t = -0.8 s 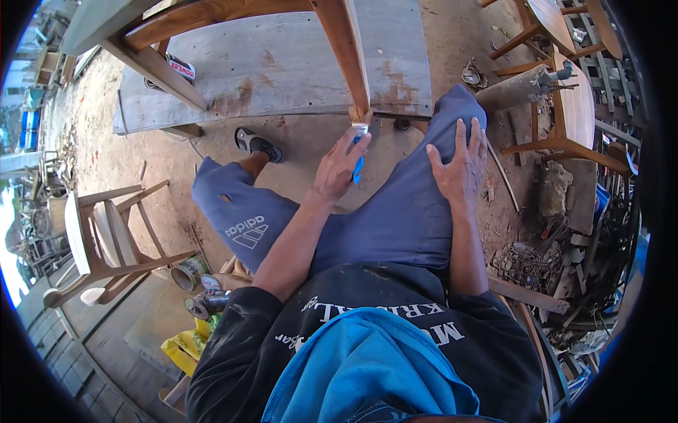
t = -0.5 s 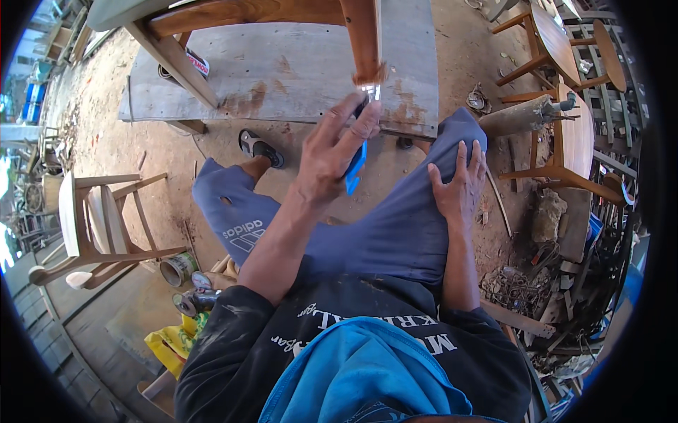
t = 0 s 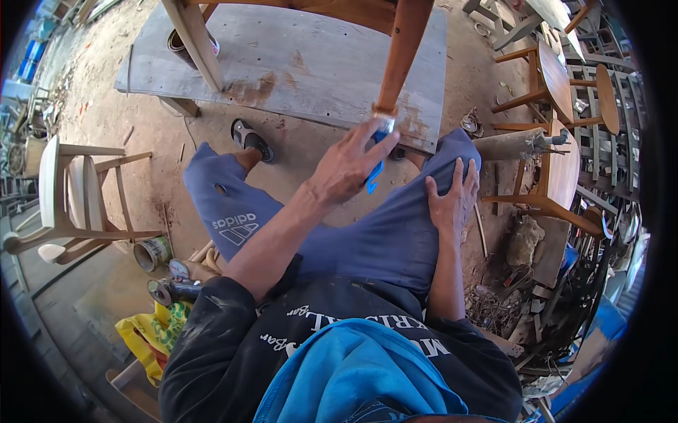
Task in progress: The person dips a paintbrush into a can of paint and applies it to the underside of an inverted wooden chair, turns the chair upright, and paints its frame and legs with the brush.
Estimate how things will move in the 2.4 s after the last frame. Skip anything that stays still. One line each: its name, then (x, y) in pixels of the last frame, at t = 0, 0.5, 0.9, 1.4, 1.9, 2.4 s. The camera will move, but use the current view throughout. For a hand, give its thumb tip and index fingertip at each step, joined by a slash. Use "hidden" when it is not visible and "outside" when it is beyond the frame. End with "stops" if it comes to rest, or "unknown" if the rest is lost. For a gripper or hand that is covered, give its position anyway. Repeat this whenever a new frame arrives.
blue-handled paintbrush: (379, 143) (359, 164) (353, 107) (343, 113) (349, 105) (345, 68)
left hand: (372, 162)/(398, 139) (362, 168)/(370, 150) (357, 103)/(354, 111) (349, 107)/(352, 111) (353, 101)/(352, 102) (350, 68)/(359, 71)
right hand: (432, 180)/(461, 159) (436, 180)/(463, 158) (451, 163)/(480, 148) (453, 159)/(481, 147) stops

